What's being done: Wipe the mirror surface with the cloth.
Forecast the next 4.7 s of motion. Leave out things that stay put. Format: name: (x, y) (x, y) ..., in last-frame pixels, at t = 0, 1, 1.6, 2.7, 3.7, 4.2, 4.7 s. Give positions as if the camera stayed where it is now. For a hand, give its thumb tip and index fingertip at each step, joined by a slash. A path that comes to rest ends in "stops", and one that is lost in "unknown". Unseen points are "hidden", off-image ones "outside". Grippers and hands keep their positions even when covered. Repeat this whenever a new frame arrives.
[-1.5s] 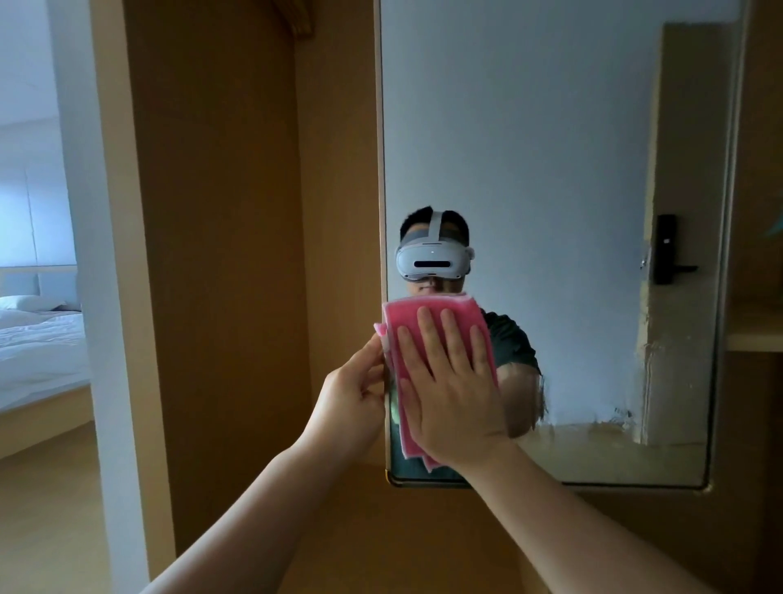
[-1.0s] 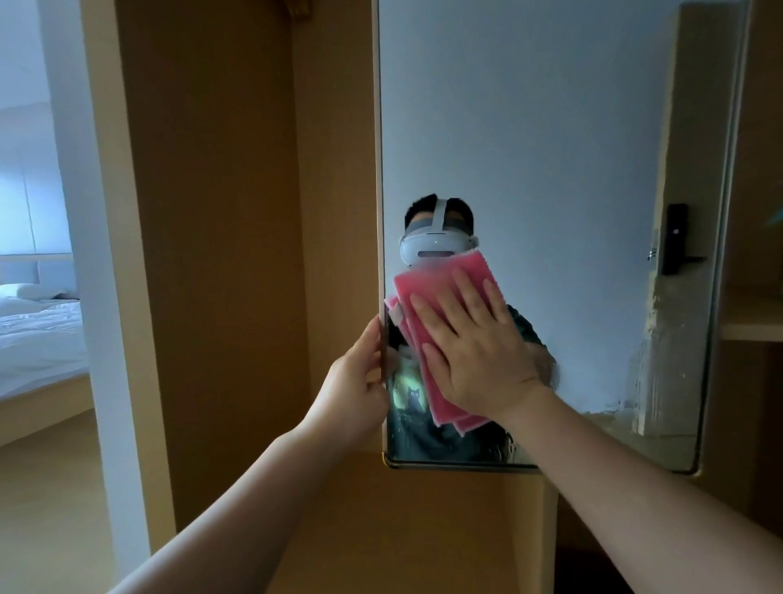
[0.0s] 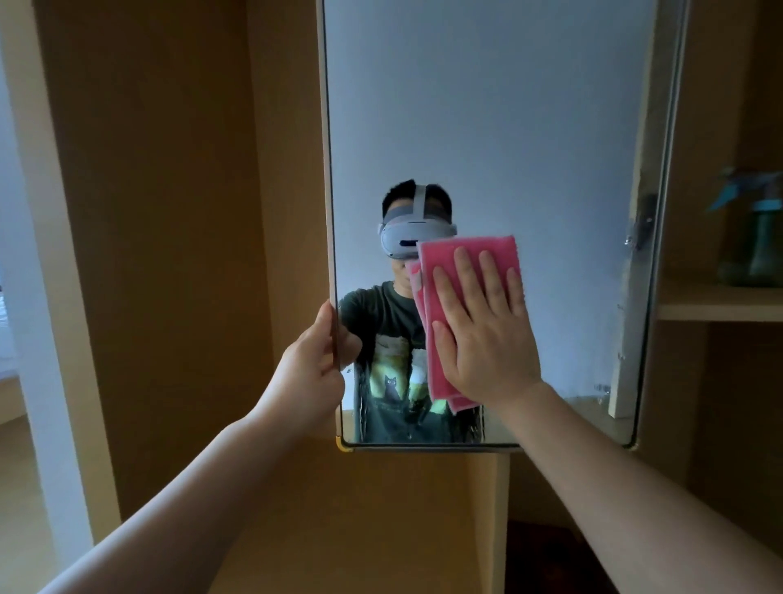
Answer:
pink cleaning cloth: (469, 321) (571, 288) (606, 288) (563, 388) (393, 392) (367, 438) (380, 463)
left hand: (331, 360)/(335, 306) (332, 356)/(341, 304) (326, 361)/(334, 301) (326, 356)/(339, 305) (352, 365)/(339, 293) (330, 373)/(335, 296) (335, 369)/(350, 305)
right hand: (437, 314)/(442, 261) (536, 274)/(549, 219) (572, 276)/(589, 222) (525, 382)/(543, 331) (359, 403)/(367, 349) (344, 467)/(334, 415) (369, 482)/(354, 458)

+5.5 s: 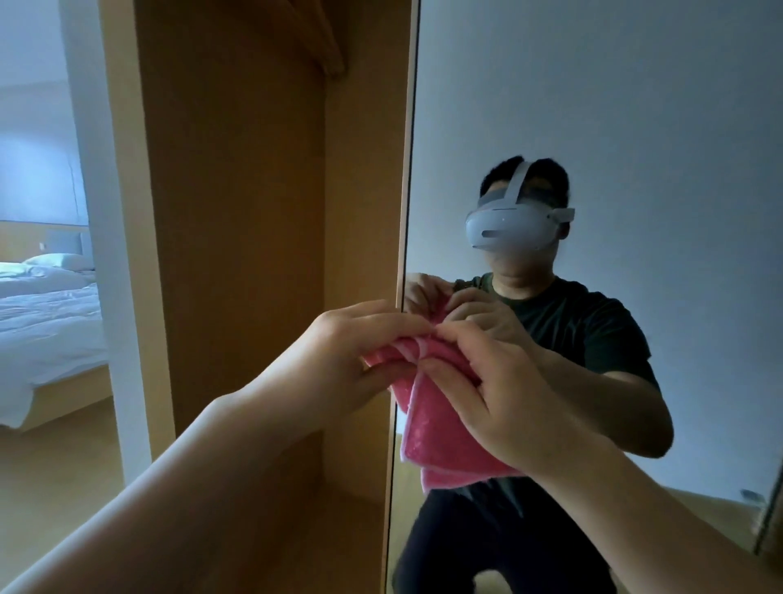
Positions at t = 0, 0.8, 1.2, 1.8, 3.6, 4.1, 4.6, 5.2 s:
pink cleaning cloth: (443, 404) outside outside outside outside outside outside outside
left hand: (417, 368)/(438, 333) outside outside outside outside unknown
right hand: (420, 356)/(415, 337) outside outside outside outside unknown

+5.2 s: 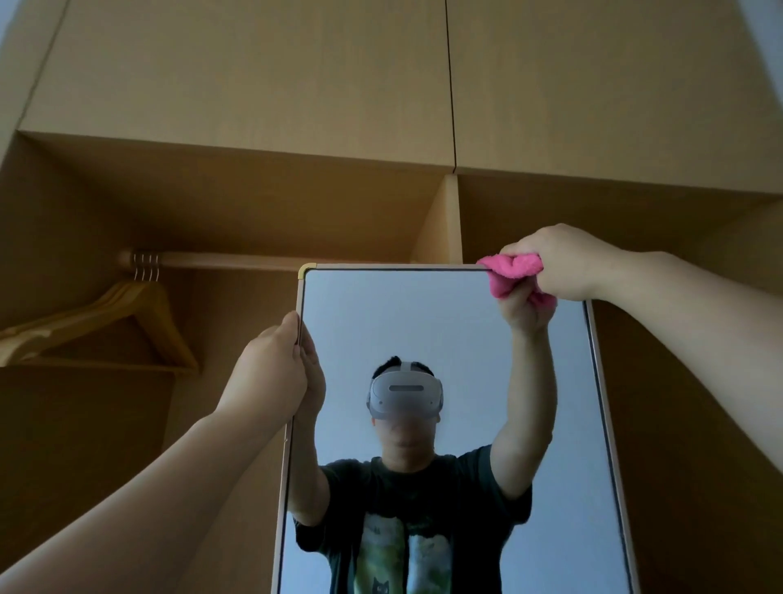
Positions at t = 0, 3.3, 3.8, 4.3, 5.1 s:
pink cleaning cloth: (514, 274) (602, 429) (603, 463) (611, 514) outside
right hand: (520, 267)/(508, 284) (597, 447)/(580, 438) (605, 491)/(587, 472) (604, 536)/(581, 509) outside

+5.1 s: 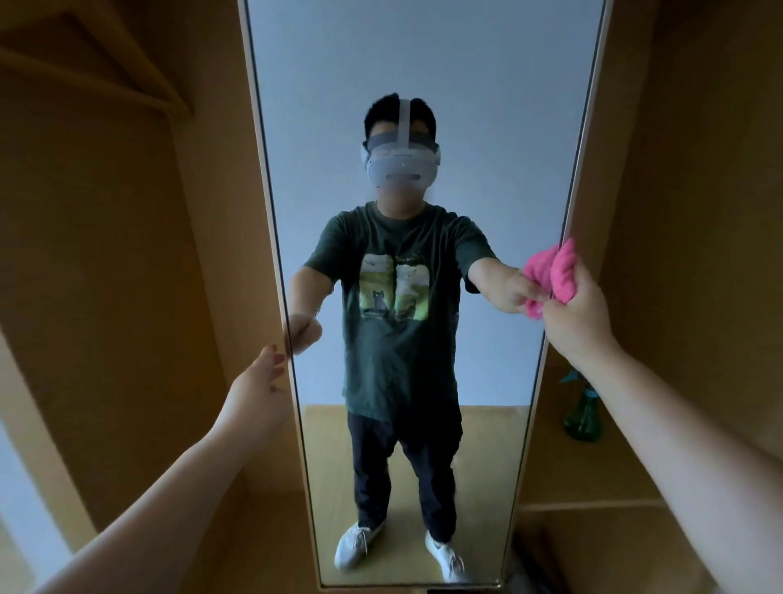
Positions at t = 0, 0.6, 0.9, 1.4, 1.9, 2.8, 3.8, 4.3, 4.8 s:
pink cleaning cloth: (559, 272) (551, 316) (548, 332) (543, 364) (537, 399) (526, 478) (516, 540) (512, 569) outside
left hand: (279, 393)/(273, 340) (282, 451)/(283, 406) (281, 494)/(286, 444) (279, 512)/(298, 465) (313, 513)/(315, 456) (307, 535)/(311, 476) (310, 587)/(310, 527) outside/(313, 536) outside/(332, 575)
right hand: (542, 275)/(535, 270) (534, 333)/(534, 307) (527, 350)/(531, 318) (527, 383)/(530, 345) (524, 420)/(531, 380) (521, 502)/(513, 473) (512, 566)/(500, 541) outside/(505, 565) outside/(506, 592)

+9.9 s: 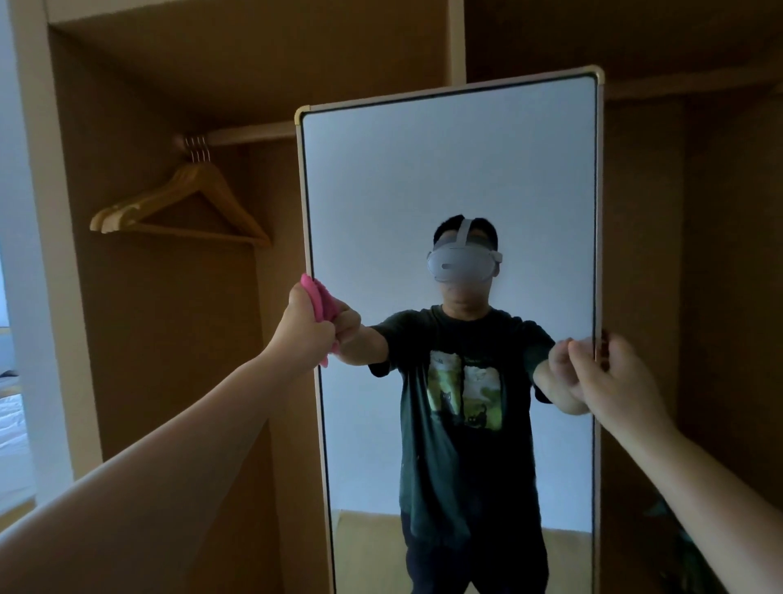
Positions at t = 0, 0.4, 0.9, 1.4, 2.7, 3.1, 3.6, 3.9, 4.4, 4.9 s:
pink cleaning cloth: (316, 311) (317, 335) (319, 369) (321, 392) (325, 468) (327, 490) (328, 528) (329, 546) (331, 578) outside
left hand: (325, 326)/(321, 278) (327, 356)/(310, 306) (329, 388)/(315, 335) (335, 422)/(318, 372) (330, 500)/(337, 461) (327, 528)/(337, 483) (327, 567)/(332, 516) (326, 582)/(328, 528) outside/(324, 550) outside/(328, 582)
right hand: (571, 342)/(576, 362) (568, 363)/(576, 386) (564, 395)/(573, 408) (564, 414)/(571, 414) (575, 498)/(580, 491) (577, 530)/(581, 527) (599, 582)/(581, 556) outside/(593, 581) outside outside

